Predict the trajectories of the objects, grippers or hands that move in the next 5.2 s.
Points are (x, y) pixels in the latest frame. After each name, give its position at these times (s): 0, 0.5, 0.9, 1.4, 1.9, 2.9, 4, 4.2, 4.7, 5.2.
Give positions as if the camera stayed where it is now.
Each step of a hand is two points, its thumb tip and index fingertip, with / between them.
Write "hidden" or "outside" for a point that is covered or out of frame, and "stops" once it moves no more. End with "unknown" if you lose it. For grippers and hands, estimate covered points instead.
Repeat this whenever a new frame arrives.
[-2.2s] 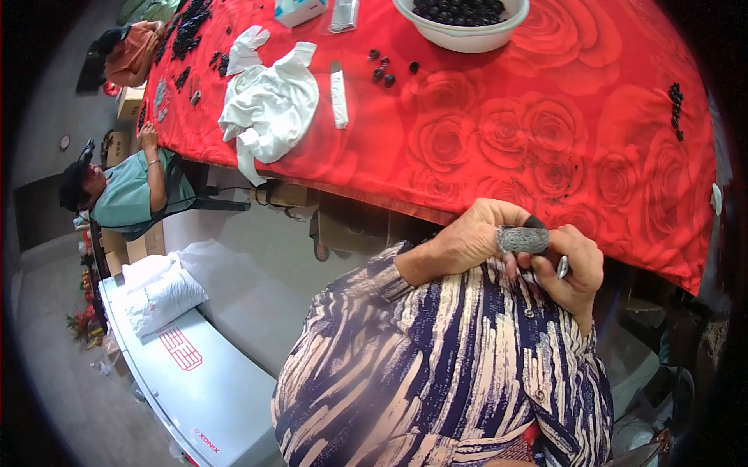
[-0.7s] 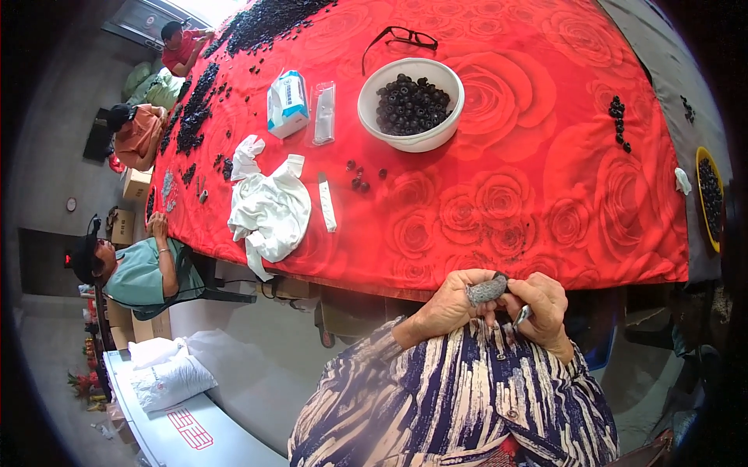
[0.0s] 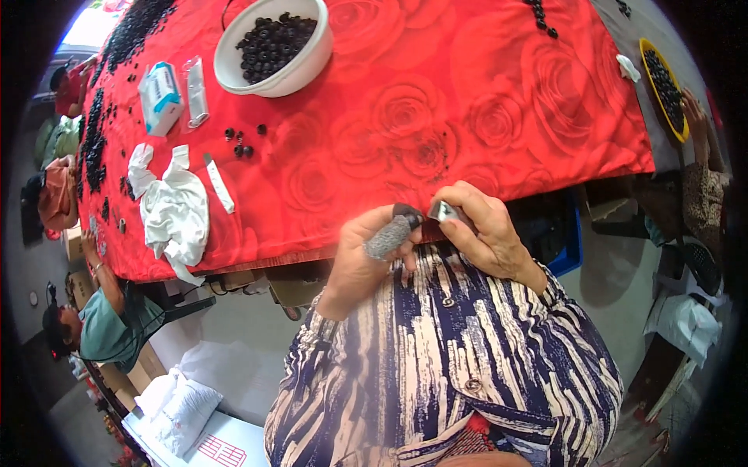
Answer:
small utility knife: (445, 211) (434, 218) (433, 217) (439, 219) (430, 256) (462, 241) (461, 248) (455, 242) (465, 243) (464, 247)
small black plastic ring: (413, 221) (417, 230) (419, 224) (427, 230) (423, 219) hidden hidden hidden hidden hidden
left hand: (402, 231)/(409, 215) (398, 231)/(414, 220) (403, 226)/(417, 224) (411, 230)/(426, 226) (411, 218)/(423, 219) (415, 206)/(437, 212) (416, 214)/(437, 218) (411, 213)/(432, 213) (415, 221)/(434, 221) (417, 217)/(439, 214)
right hand: (440, 226)/(436, 202) (436, 227)/(433, 209) (436, 225)/(432, 209) (443, 229)/(437, 215) (438, 259)/(435, 246) (436, 221)/(438, 205) (432, 238)/(434, 211) (432, 253)/(428, 210) (433, 240)/(431, 214) (434, 231)/(439, 214)

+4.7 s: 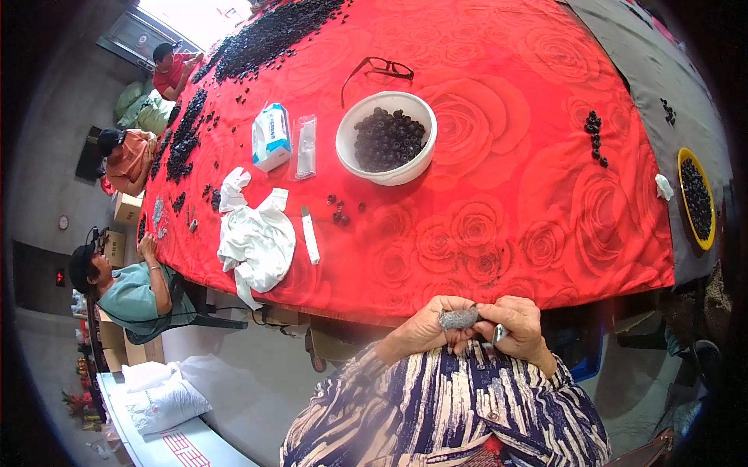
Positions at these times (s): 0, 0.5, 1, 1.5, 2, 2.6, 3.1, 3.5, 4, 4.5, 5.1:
small utility knife: (499, 333) (498, 335) (495, 322) (493, 301) (489, 302) (492, 293) (489, 297) (484, 298) (482, 299) (475, 321) (480, 320)
small black plastic ring: hidden hidden (478, 306) hidden hidden (453, 281) (466, 300) (465, 303) (467, 304) (468, 306) (468, 299)
left hand: (465, 309)/(479, 312) (467, 306)/(483, 308) (466, 306)/(480, 304) (307, 287)/(321, 296) (222, 317)/(230, 312) (440, 282)/(451, 279) (457, 300)/(468, 292) (455, 302)/(466, 294) (457, 302)/(468, 296) (462, 304)/(470, 301) (459, 304)/(470, 309)
right hand: (475, 326)/(479, 306) (478, 320)/(485, 307) (479, 327)/(487, 306) (484, 310)/(491, 294) (483, 310)/(489, 295) (491, 301)/(492, 288) (484, 309)/(490, 289) (481, 306)/(485, 287) (481, 308)/(482, 290) (475, 330)/(477, 310) (473, 324)/(474, 301)

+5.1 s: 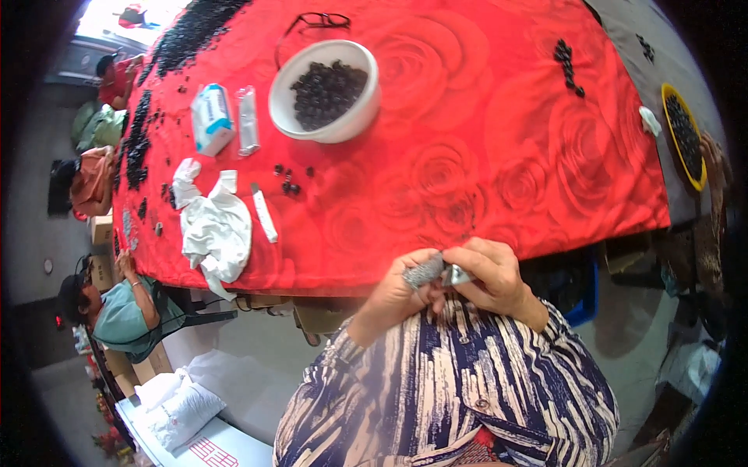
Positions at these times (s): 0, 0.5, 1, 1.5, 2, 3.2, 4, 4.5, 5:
small utility knife: (457, 276) (464, 273) (465, 235) (532, 174) (561, 89) (578, 63) (432, 148) (486, 145) (511, 159)
handful of black plastic rings: (573, 82) (573, 82) (573, 82) (573, 82) (575, 83) (589, 67) (449, 144) (433, 179) (433, 179)
left hand: (431, 260)/(445, 263) (416, 242)/(434, 249) (262, 106)/(259, 98) (365, 150)/(359, 130) (405, 163)/(401, 150) (415, 178)/(415, 164) (395, 156)/(391, 144) (388, 158)/(388, 145) (406, 178)/(402, 162)
right hand: (450, 280)/(446, 255) (445, 264)/(451, 251) (463, 234)/(467, 222) (527, 174)/(533, 156) (566, 99)/(568, 79) (575, 67)/(580, 69) (452, 147)/(449, 138) (470, 150)/(470, 137) (492, 153)/(490, 153)

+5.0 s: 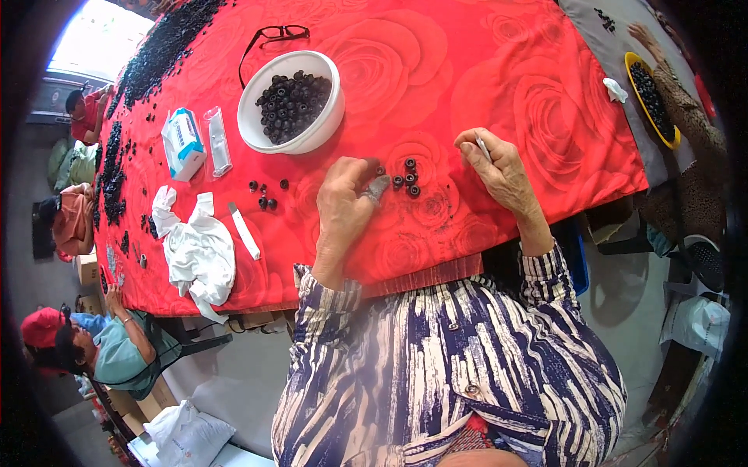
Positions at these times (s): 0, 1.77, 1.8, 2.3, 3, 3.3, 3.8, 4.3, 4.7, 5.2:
small utility knife: (483, 148) (465, 275) (469, 284) (484, 316) (469, 262) (460, 267) (457, 270) (455, 273) (469, 256) (469, 292)
small black plastic ring: (380, 172) (431, 267) (435, 273) (446, 289) (444, 279) (449, 282) (448, 283) (444, 285) (441, 262) (444, 285)
left hand: (381, 181)/(375, 166) (418, 254)/(430, 255) (424, 262)/(434, 262) (435, 285)/(451, 280) (435, 283)/(446, 268) (436, 283)/(448, 266) (436, 283)/(449, 268) (435, 277)/(445, 270) (434, 273)/(430, 254) (433, 277)/(443, 287)
right hand: (463, 145)/(461, 145) (428, 276)/(423, 247) (431, 283)/(427, 254) (443, 300)/(449, 283) (468, 275)/(462, 255) (461, 276)/(457, 261) (458, 279)/(454, 263) (453, 287)/(456, 270) (450, 268)/(447, 257) (443, 297)/(438, 273)

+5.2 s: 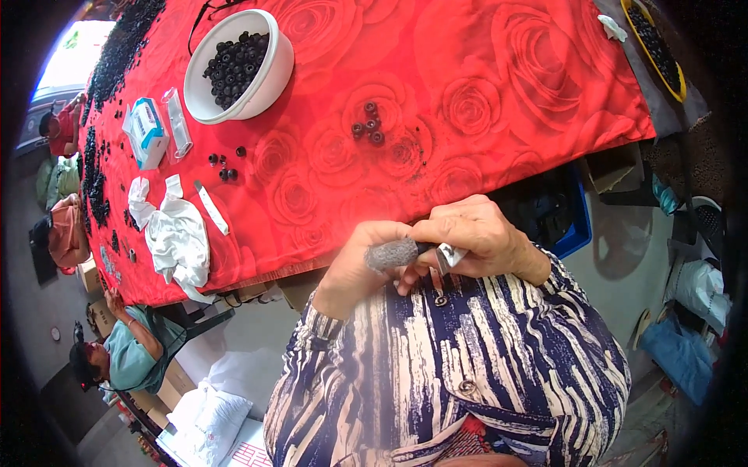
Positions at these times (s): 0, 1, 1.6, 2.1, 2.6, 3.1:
small utility knife: (450, 255) (446, 208) (431, 215) (417, 250) (421, 238) (425, 227)
small black plastic ring: (422, 246) (416, 227) (419, 229) (409, 215) (411, 218) (412, 221)
left hand: (409, 237)/(423, 247) (400, 232)/(414, 218) (403, 234)/(415, 216) (389, 220)/(405, 208) unknown
right hand: (420, 261)/(411, 233) (444, 223)/(433, 201) (435, 223)/(427, 209) (423, 256)/(424, 237) unknown

